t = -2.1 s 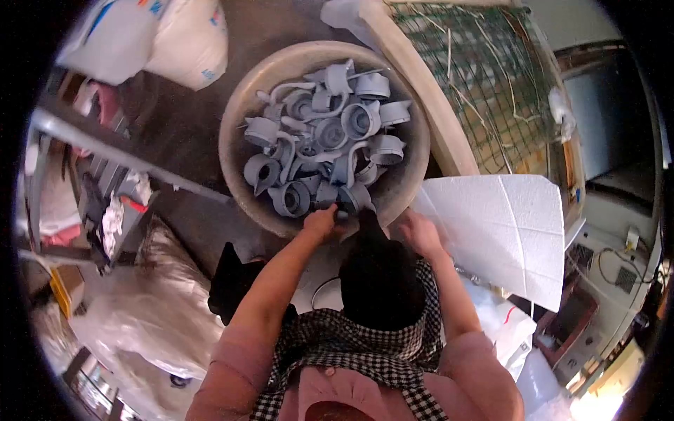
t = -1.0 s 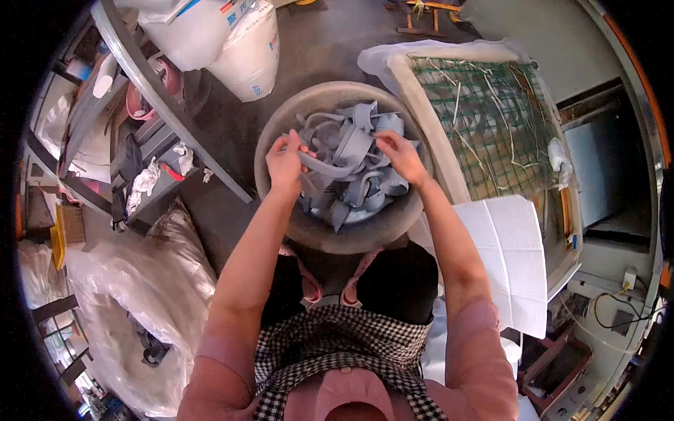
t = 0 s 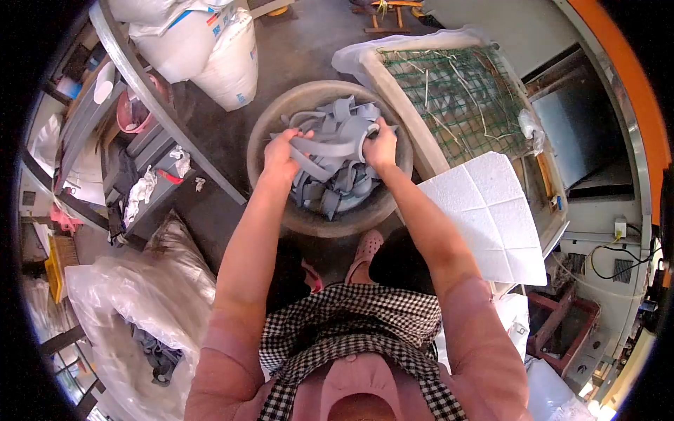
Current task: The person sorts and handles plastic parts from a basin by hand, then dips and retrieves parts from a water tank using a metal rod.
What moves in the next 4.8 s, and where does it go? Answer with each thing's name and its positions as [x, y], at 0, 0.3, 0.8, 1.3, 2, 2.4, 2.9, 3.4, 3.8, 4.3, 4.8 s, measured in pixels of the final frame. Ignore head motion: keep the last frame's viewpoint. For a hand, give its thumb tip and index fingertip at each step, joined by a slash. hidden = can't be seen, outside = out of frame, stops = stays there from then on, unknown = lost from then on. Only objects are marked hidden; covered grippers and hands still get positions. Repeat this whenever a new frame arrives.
bunch of gray plastic jug handles: [332, 149] [314, 164] [303, 154] [314, 156] [295, 163] [297, 149] [339, 161] [335, 135] [326, 140] stops
gray plastic jug handle: hidden hidden hidden [366, 165] [360, 182] [359, 161] [501, 104] [519, 152] [525, 175] stops
left hand: [293, 128]/[296, 130] [288, 140]/[284, 138] [278, 137]/[275, 139] [312, 135]/[303, 134] [359, 155]/[343, 128] [344, 155]/[334, 139] [313, 145]/[307, 130] [304, 141]/[286, 122] [303, 145]/[284, 132] [309, 144]/[287, 133] [304, 144]/[295, 140]
right hand: [360, 138]/[373, 120] [365, 165]/[358, 152] [346, 177]/[336, 168] [342, 125]/[341, 114] [338, 122]/[351, 110] [399, 94]/[380, 104] [540, 97]/[523, 110] [486, 115]/[496, 99] [351, 129]/[356, 106] [356, 127]/[352, 106] [354, 132]/[363, 103]

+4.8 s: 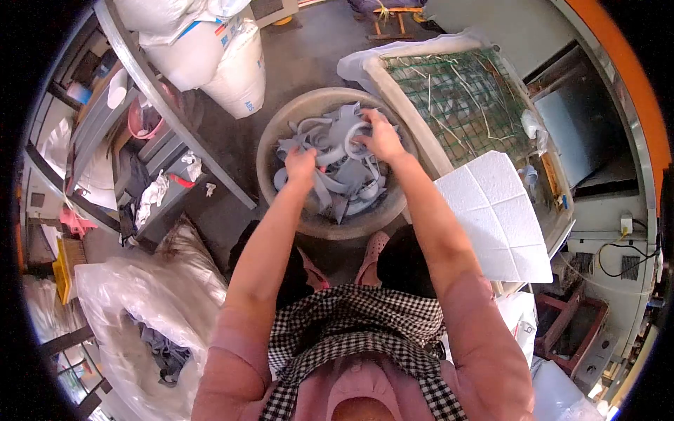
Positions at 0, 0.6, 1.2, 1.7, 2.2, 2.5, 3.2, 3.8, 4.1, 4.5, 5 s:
bunch of gray plastic jug handles: [337, 145] [327, 143] [334, 139] [342, 151] [314, 139] [318, 170] [326, 135] [324, 133] [320, 134] [317, 132] [317, 144]
left hand: [312, 148]/[303, 144] [294, 138]/[302, 141] [304, 144]/[289, 130] [311, 131]/[301, 114] [286, 135]/[278, 131] [277, 152]/[277, 156] [288, 141]/[297, 143] [283, 141]/[294, 141] [281, 140]/[289, 141] [278, 139]/[282, 138] [282, 137]/[279, 136]
right hand: [359, 136]/[367, 108] [362, 161]/[357, 129] [370, 125]/[369, 113] [368, 122]/[364, 128] [373, 168]/[380, 164] [366, 172]/[370, 163] [365, 146]/[376, 133] [360, 148]/[378, 134] [358, 143]/[370, 135] [359, 138]/[377, 133] [386, 110]/[385, 121]

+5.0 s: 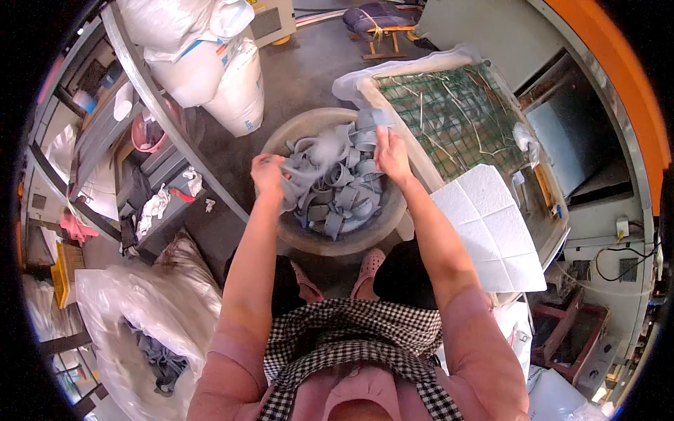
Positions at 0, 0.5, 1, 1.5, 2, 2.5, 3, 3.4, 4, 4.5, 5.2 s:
white foam board: [491, 226] [491, 226] [491, 226] [491, 226] [491, 226] [491, 226] [483, 256] [489, 260] [510, 265] [505, 259] [517, 252]
bunch of gray plastic jug handles: [311, 163] [323, 158] [294, 157] [222, 235] [115, 370] hidden hidden hidden hidden hidden hidden
gray plastic jug handle: [524, 211] [524, 211] [524, 211] [524, 211] [524, 211] [524, 211] [524, 211] [537, 258] [525, 256] [534, 238] [566, 208]
left hand: [278, 156]/[275, 155] [317, 151]/[318, 157] [297, 140]/[296, 154] [224, 184]/[217, 188] [95, 384]/[89, 373] [138, 283]/[125, 281] [501, 258]/[522, 240] [501, 261]/[513, 244] [527, 257]/[510, 238] [515, 252]/[511, 237] [541, 222]/[554, 211]
right hand: [375, 129]/[375, 140] [319, 168]/[327, 160] [307, 155]/[314, 162] [220, 245]/[216, 197] [165, 392]/[131, 369] [526, 244]/[541, 230] [542, 262]/[540, 253] [524, 260]/[527, 257] [522, 246]/[526, 255] [524, 238]/[530, 242] [552, 219]/[552, 212]

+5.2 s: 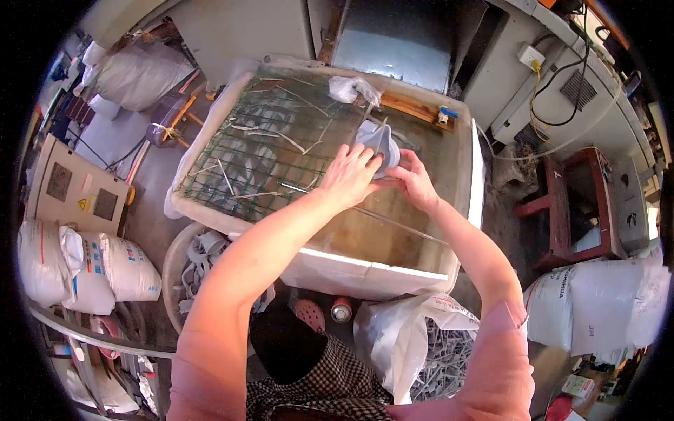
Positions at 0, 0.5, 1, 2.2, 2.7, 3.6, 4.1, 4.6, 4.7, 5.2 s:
white foam board: [353, 274] [353, 274] [353, 274] [353, 274] [347, 286] [345, 282] [343, 271] stops
long metal rod: [395, 222] [395, 222] [395, 222] [407, 232] [493, 258] [464, 245] [417, 219] [471, 221] [474, 205] [434, 190]
gray plastic jug handle: [378, 147] [378, 150] [382, 167] [385, 205] [385, 205] [383, 193] hidden hidden hidden hidden
left hand: [376, 188]/[382, 158] [379, 184]/[376, 170] [373, 176]/[377, 170] [426, 341]/[438, 318] [329, 290]/[319, 259] [333, 292]/[329, 257] stops
right hand: [391, 167]/[395, 152] [386, 175]/[395, 155] [374, 184]/[397, 164] [451, 258]/[449, 242] [552, 299]/[553, 284] [513, 286]/[514, 272] [463, 247]/[461, 239] [528, 265]/[527, 254] [529, 261]/[528, 251] [474, 226]/[475, 220]

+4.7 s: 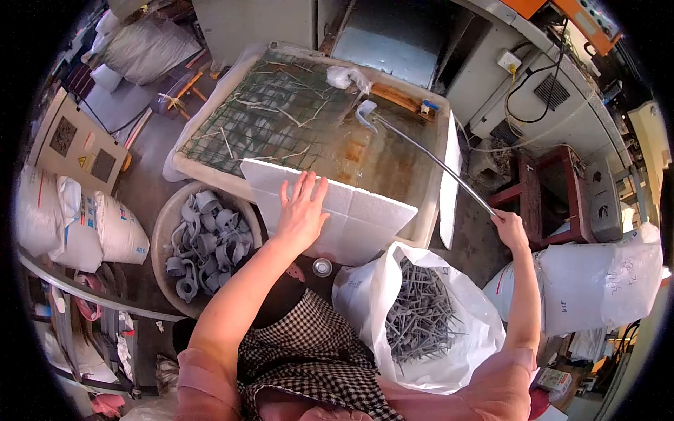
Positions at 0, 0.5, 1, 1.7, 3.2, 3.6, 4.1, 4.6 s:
long metal rod: [442, 166] [410, 156] [382, 149] [378, 151] [426, 157] [263, 171] hidden hidden
left hand: [324, 214]/[324, 180] [320, 215]/[322, 180] [318, 211]/[321, 176] [315, 214]/[318, 180] [182, 314]/[177, 310] [205, 280]/[198, 278] [210, 273]/[208, 280] [186, 270]/[194, 269]
right hand: [492, 216]/[492, 208] [444, 189]/[445, 185] [417, 174]/[418, 171] [409, 177]/[411, 173] [424, 145]/[422, 141] [216, 220]/[211, 215] [215, 232]/[217, 226] [186, 223]/[183, 205]

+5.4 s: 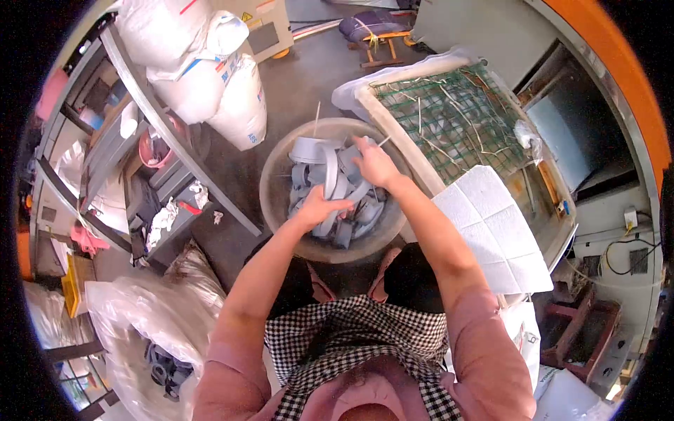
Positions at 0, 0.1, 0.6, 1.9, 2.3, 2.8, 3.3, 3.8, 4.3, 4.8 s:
bunch of gray plastic jug handles with sprues: [332, 174] [325, 168] [326, 167] [345, 172] [345, 172] [341, 175] [351, 177] [351, 181] [346, 174] [344, 178]
left hand: [351, 202]/[349, 200] [343, 197]/[340, 198] [324, 194]/[324, 192] [340, 221]/[342, 206] [342, 223]/[342, 206] [341, 224]/[340, 206] [337, 234]/[334, 220] [346, 235]/[341, 221] [341, 222]/[340, 208] [347, 221]/[342, 209]
right hand: [355, 161]/[359, 138] [385, 141]/[397, 125] [385, 170]/[375, 148] [354, 173]/[349, 152] [351, 171]/[349, 149] [355, 177]/[358, 156] [376, 158]/[356, 118] [358, 160]/[361, 143] [345, 156]/[352, 141] [339, 162]/[352, 149]

